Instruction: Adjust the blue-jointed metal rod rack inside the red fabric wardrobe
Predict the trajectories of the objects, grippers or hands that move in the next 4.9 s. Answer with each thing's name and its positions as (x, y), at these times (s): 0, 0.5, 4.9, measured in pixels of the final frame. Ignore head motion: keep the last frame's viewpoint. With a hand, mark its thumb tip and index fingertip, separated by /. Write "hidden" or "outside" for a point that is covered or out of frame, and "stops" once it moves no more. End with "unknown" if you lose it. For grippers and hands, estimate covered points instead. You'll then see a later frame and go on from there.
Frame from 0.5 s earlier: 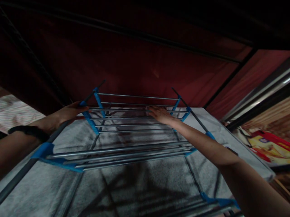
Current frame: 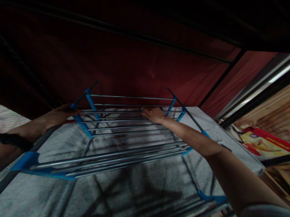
right hand: (142, 115)/(143, 113) (143, 114)/(143, 110) (159, 112)/(156, 111)

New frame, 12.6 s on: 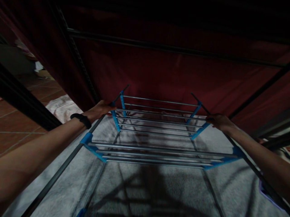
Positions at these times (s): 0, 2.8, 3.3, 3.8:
left hand: (120, 109)/(118, 107) (116, 102)/(118, 103) stops
right hand: (206, 121)/(204, 121) (164, 114)/(162, 114) stops

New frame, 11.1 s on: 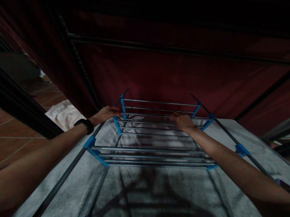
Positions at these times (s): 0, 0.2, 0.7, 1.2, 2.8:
left hand: (121, 114)/(121, 114) (121, 115)/(119, 114) (120, 113)/(122, 113) (120, 112)/(121, 111) (116, 107)/(118, 109)

